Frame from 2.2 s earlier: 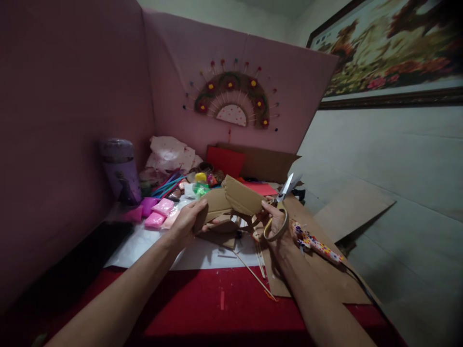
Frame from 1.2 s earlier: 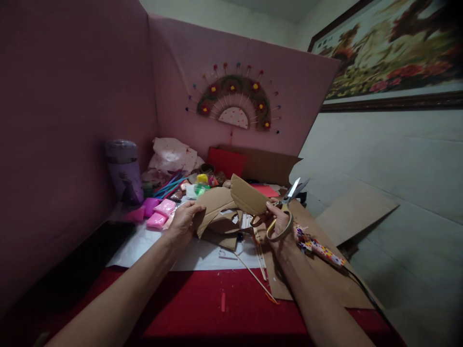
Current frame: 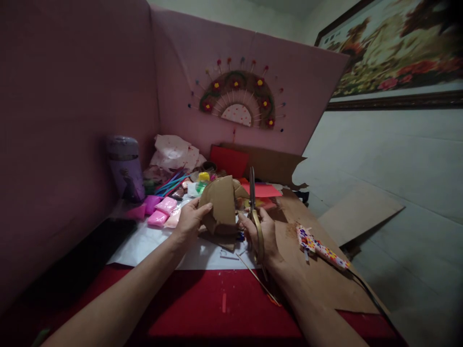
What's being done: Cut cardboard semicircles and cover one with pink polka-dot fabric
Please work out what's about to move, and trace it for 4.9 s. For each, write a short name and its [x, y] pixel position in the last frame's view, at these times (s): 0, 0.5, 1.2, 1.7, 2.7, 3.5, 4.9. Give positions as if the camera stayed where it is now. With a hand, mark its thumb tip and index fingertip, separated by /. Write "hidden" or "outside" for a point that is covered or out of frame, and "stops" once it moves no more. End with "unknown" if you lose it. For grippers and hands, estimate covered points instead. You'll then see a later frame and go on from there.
gold-handled scissors: [253, 210] [270, 206] [287, 203] [261, 207] [259, 207] [262, 207] hidden
crescent-shaped cardboard piece: [210, 204] [224, 212] [227, 211] stops
small rough cardboard semicircle: [223, 201] [233, 221] [241, 203] [230, 214] [229, 214] [228, 209] [229, 207]
left hand: [217, 205]/[213, 199] [224, 220]/[226, 210] [218, 208]/[216, 210] [218, 207]/[222, 206] [221, 211]/[219, 208] [218, 206]/[218, 203] [220, 214]/[221, 204]
right hand: [241, 215]/[246, 210] [253, 210]/[265, 199] [264, 205]/[273, 201] [249, 213]/[257, 205] [247, 215]/[255, 207] [248, 211]/[255, 203] unknown

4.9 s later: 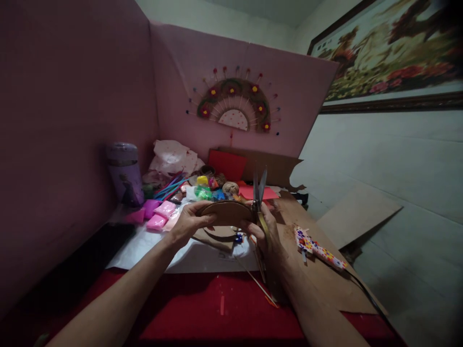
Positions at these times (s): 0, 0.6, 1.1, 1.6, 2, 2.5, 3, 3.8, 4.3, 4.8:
left hand: [217, 217]/[219, 207] [215, 212]/[216, 206] [211, 210]/[215, 204] [211, 209]/[215, 204] [212, 211]/[215, 208] [211, 213]/[214, 208] [210, 211]/[213, 203] [211, 212]/[214, 204] stops

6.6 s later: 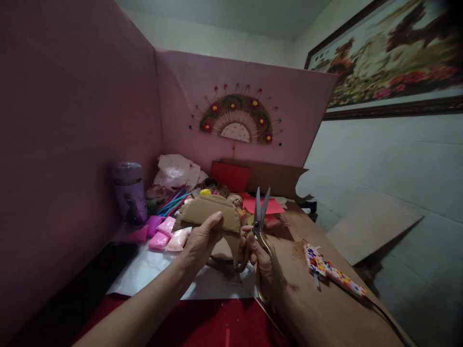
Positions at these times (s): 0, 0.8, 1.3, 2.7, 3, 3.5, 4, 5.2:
gold-handled scissors: [258, 228] [235, 243] [235, 243] [232, 245] [232, 243] [233, 247] hidden [230, 246]
crescent-shaped cardboard piece: [219, 223] [200, 209] [200, 209] [200, 212] [201, 213] [202, 213] [201, 215] [203, 221]
small rough cardboard semicircle: [211, 215] [190, 207] [189, 207] [188, 209] [189, 210] stops
left hand: [221, 215]/[220, 209] [201, 204]/[197, 196] [200, 205]/[196, 195] [199, 208]/[198, 201] [200, 209]/[199, 200] [201, 209]/[202, 200] [202, 212]/[204, 208] [205, 218]/[209, 215]
right hand: [250, 235]/[243, 230] [232, 254]/[224, 250] [230, 257]/[228, 252] [228, 257]/[222, 254] [236, 260]/[224, 257] [228, 262]/[224, 258] unknown

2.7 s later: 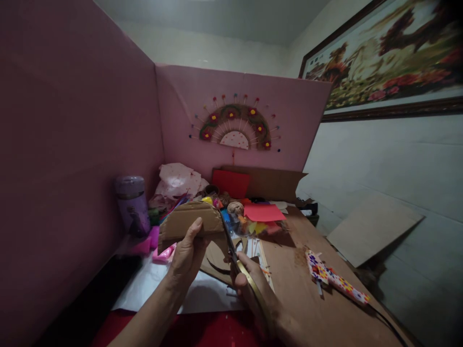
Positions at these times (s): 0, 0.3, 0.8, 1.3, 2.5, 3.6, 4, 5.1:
gold-handled scissors: [235, 257] [235, 256] [236, 260] hidden [234, 259] [236, 260] [237, 263] [239, 267]
crescent-shaped cardboard piece: [203, 225] [204, 226] [205, 226] [204, 228] [206, 233] [208, 237] [208, 241] [210, 248]
small rough cardboard semicircle: [191, 222] [192, 223] [193, 223] [193, 223] [195, 223] [196, 224] [196, 226] [202, 233]
left hand: [202, 220]/[200, 213] [203, 221]/[202, 212] [204, 222]/[204, 212] [205, 224]/[207, 220] [208, 230]/[212, 227] [210, 238]/[213, 242] [207, 241]/[208, 245] [208, 252]/[200, 256]

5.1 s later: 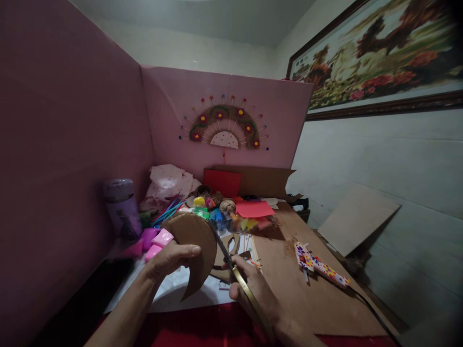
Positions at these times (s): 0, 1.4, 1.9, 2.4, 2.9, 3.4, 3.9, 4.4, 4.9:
gold-handled scissors: [229, 261] [232, 266] [233, 266] [233, 267] [236, 269] [235, 269] [237, 273] stops
crescent-shaped cardboard piece: [201, 246] [204, 249] [204, 253] [204, 255] [205, 261] [207, 265] [208, 267] [208, 265] [208, 262]
small rough cardboard semicircle: [192, 231] [195, 234] [199, 239] [198, 240] [201, 246] [202, 249] [204, 251] [203, 249] [202, 246]
left hand: [199, 249]/[191, 254] [202, 253]/[193, 257] [200, 261]/[195, 260] [198, 262]/[195, 262] [196, 272]/[193, 268] [196, 277]/[193, 274] [199, 278]/[197, 273] [198, 276]/[196, 271] [201, 271]/[197, 270]
right hand: [221, 285]/[224, 270] [225, 286]/[226, 281] unknown

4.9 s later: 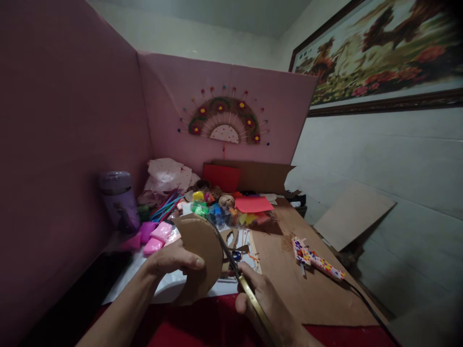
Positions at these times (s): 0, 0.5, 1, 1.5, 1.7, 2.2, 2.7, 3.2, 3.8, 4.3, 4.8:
crescent-shaped cardboard piece: [206, 255] [207, 255] [211, 267] [212, 270] [210, 267] [208, 265] [209, 265] [210, 266] [210, 266] [210, 271] [210, 272]
small rough cardboard semicircle: [201, 240] [202, 240] [207, 250] [208, 253] [207, 250] [204, 249] [205, 249] [205, 250] [205, 250] [206, 254] [207, 255]
left hand: [199, 265]/[195, 263] [199, 267]/[196, 265] [201, 279]/[202, 269] [201, 285]/[209, 271] [200, 280]/[202, 272] [198, 278]/[199, 270] [199, 277]/[201, 266] [200, 279]/[206, 269] [199, 280]/[199, 272] [199, 286]/[205, 268] [200, 287]/[205, 269]
right hand: [229, 296]/[231, 286] [234, 291]/[235, 290] [248, 289]/[244, 287] [247, 294]/[237, 286] [246, 296]/[237, 286] [238, 288]/[238, 287] [240, 289]/[235, 283] [236, 292]/[239, 287] [243, 295]/[238, 286] [239, 294]/[238, 283] [234, 295]/[237, 284]

